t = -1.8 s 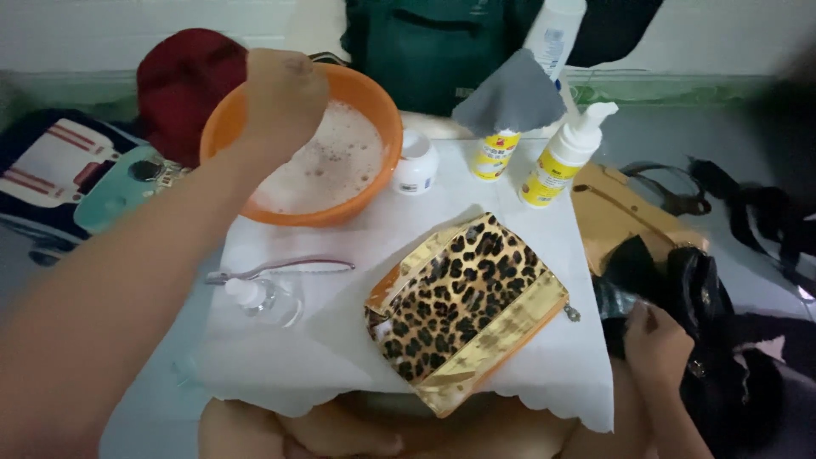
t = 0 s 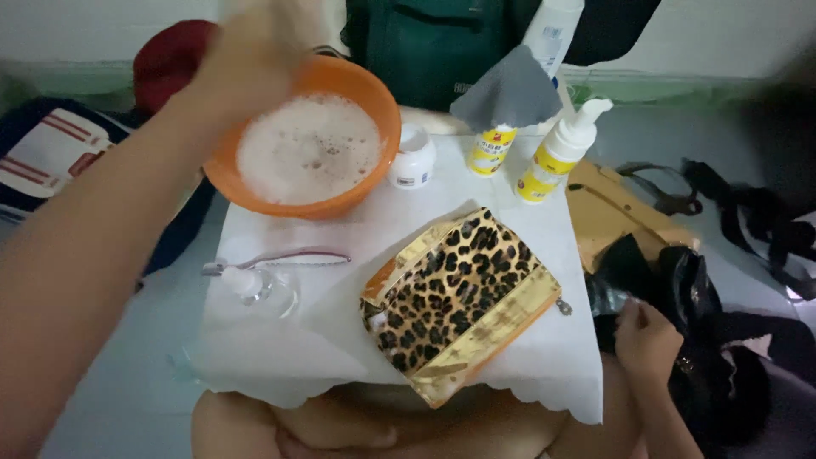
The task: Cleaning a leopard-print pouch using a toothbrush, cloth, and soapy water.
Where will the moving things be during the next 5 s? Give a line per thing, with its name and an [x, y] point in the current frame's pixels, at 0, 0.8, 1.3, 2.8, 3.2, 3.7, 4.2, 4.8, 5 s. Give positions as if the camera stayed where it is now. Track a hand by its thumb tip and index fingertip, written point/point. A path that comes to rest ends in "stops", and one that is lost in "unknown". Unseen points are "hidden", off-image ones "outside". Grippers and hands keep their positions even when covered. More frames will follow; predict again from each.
purple and grey cloth: hidden [465, 347] [461, 354] [475, 347] [505, 326] [487, 331] [486, 331] [467, 323] [462, 348]
left hand: [270, 60]/[254, 53] [469, 359]/[461, 322] [380, 335]/[386, 338] [428, 341]/[430, 292] [438, 339]/[442, 305] [407, 295]/[417, 284] [453, 317]/[450, 307] [490, 360]/[472, 311] [452, 350]/[459, 316]
right hand: [632, 307]/[626, 317] [459, 397]/[488, 341] [544, 345]/[529, 353] [526, 391]/[525, 366] [572, 327]/[566, 313] [577, 314]/[567, 303] [520, 328]/[522, 319] [536, 367]/[473, 332] [527, 355]/[504, 329]

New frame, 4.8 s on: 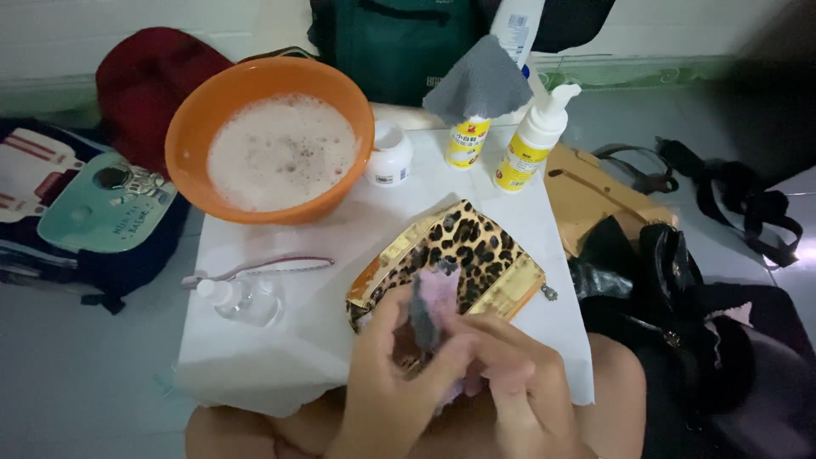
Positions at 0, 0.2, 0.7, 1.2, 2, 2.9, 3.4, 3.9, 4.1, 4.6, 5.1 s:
purple and grey cloth: [436, 312] [435, 338] [449, 354] [456, 349] [512, 298] [393, 360] [393, 353] [438, 224] [410, 236] [367, 262] [417, 269]
leopard-print pouch with gold trim: [449, 261] [449, 261] [449, 261] [449, 261] [449, 261] [411, 289] [429, 288] [415, 294] [420, 290] [427, 286] [426, 288]
left hand: [461, 347]/[442, 300] [425, 340]/[431, 306] [421, 341]/[416, 289] [434, 377]/[435, 336] [375, 414]/[381, 398] [337, 427]/[375, 385] [299, 420]/[374, 397] [405, 402]/[325, 294] [410, 406]/[327, 292] [406, 400]/[325, 297] [406, 393]/[322, 300]
right hand: [501, 351]/[444, 321] [497, 339]/[474, 316] [475, 351]/[487, 292] [507, 371]/[477, 335] [527, 325]/[517, 286] [408, 389]/[393, 348] [414, 362]/[394, 356] [452, 245]/[432, 218] [427, 257]/[410, 229] [382, 280]/[353, 257] [430, 271]/[402, 250]

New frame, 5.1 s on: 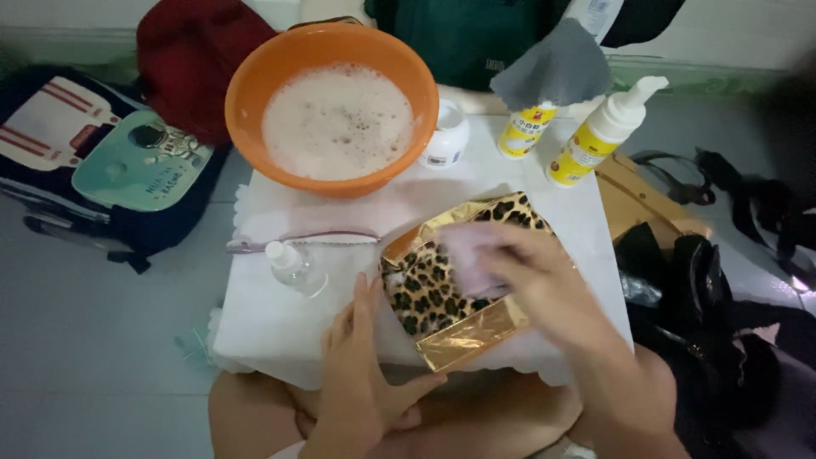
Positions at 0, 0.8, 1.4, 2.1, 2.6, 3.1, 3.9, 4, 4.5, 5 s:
purple and grey cloth: [469, 258] [422, 267] [411, 304] [460, 289] [502, 301] [430, 374] [471, 410] [441, 377] [456, 357] [491, 379]
leopard-print pouch with gold trim: [472, 278] [480, 272] [484, 272] stops
left hand: [439, 382]/[362, 280] [449, 386]/[368, 284] [449, 382]/[367, 286] [450, 379]/[359, 285] [438, 370]/[375, 305] [435, 440]/[426, 365] [432, 395]/[390, 377] [421, 394]/[421, 360] [448, 392]/[459, 345] [475, 415]/[497, 368]
right hand: [483, 261]/[454, 237] [431, 288]/[414, 273] [426, 312]/[398, 293] [480, 306]/[451, 277] [516, 315]/[493, 277] [446, 381]/[435, 352] [527, 348]/[506, 337] [530, 346]/[506, 336] [538, 341]/[507, 336] [495, 387]/[505, 323]

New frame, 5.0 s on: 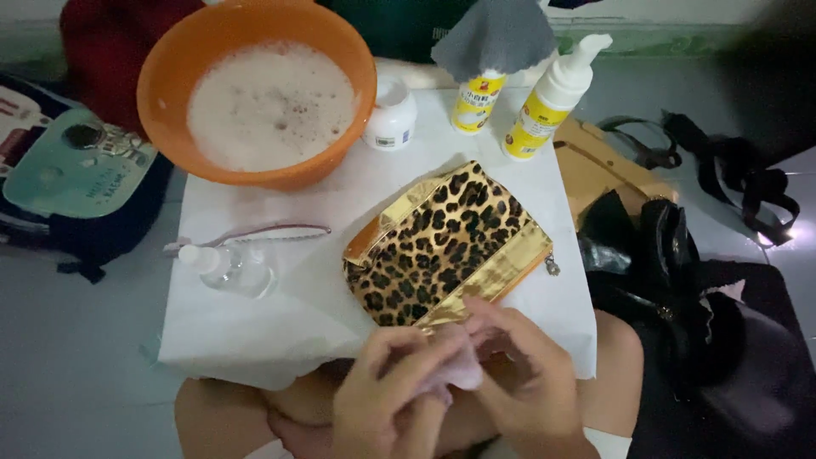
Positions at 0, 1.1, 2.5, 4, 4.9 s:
purple and grey cloth: [454, 363] [497, 210] [310, 48] [306, 105] [300, 101]
left hand: [438, 402]/[458, 353] [412, 364]/[384, 305] [417, 352]/[347, 282] [399, 348]/[360, 291] [395, 345]/[357, 291]
right hand: [461, 371]/[468, 305] [520, 229]/[508, 204] [320, 68]/[323, 44] [302, 68]/[296, 61] [295, 67]/[287, 56]

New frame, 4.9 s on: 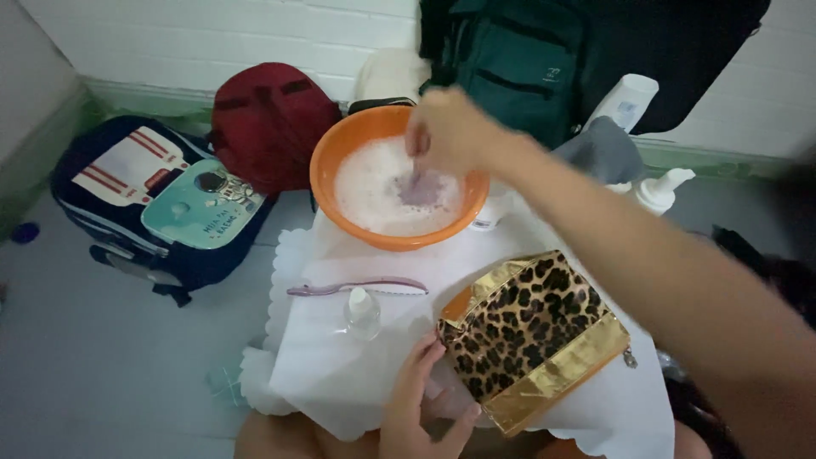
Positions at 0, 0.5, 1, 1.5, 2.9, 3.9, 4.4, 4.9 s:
purple and grey cloth: [420, 186] [413, 172] [415, 133] [396, 93] [395, 149] [380, 135] hidden hidden
left hand: [473, 412]/[443, 353] [469, 409]/[442, 349] [457, 434]/[433, 361] [351, 76]/[377, 112] [401, 141]/[417, 135] [397, 115]/[399, 124] [410, 74]/[394, 113] [401, 98]/[398, 99]
right hand: [422, 161]/[418, 153] [427, 143]/[420, 132] [426, 84]/[422, 68] [398, 22]/[404, 18] [770, 277]/[771, 270] [657, 356]/[665, 356] [658, 356]/[664, 358] [658, 356]/[660, 360]

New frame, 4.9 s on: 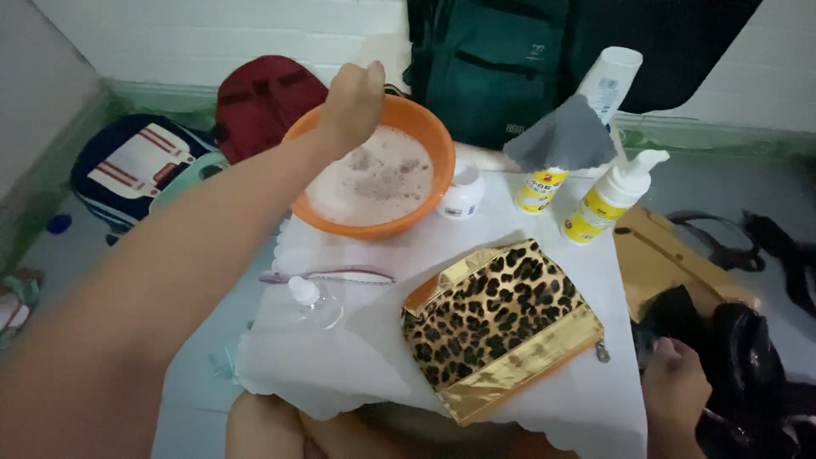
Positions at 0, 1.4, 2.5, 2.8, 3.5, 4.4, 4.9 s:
purple and grey cloth: hidden hidden [373, 135] hidden hidden hidden [391, 237]
left hand: [377, 85]/[375, 86] [369, 93]/[365, 132] [390, 105]/[386, 123] [399, 86]/[397, 121] [381, 91]/[379, 109] [359, 31]/[358, 40] [415, 260]/[413, 201]
right hand: [664, 347]/[668, 351] [667, 349]/[662, 360] [664, 349]/[663, 357] [664, 348]/[661, 360] [664, 348]/[654, 363] [663, 349]/[660, 357] [746, 373]/[725, 366]

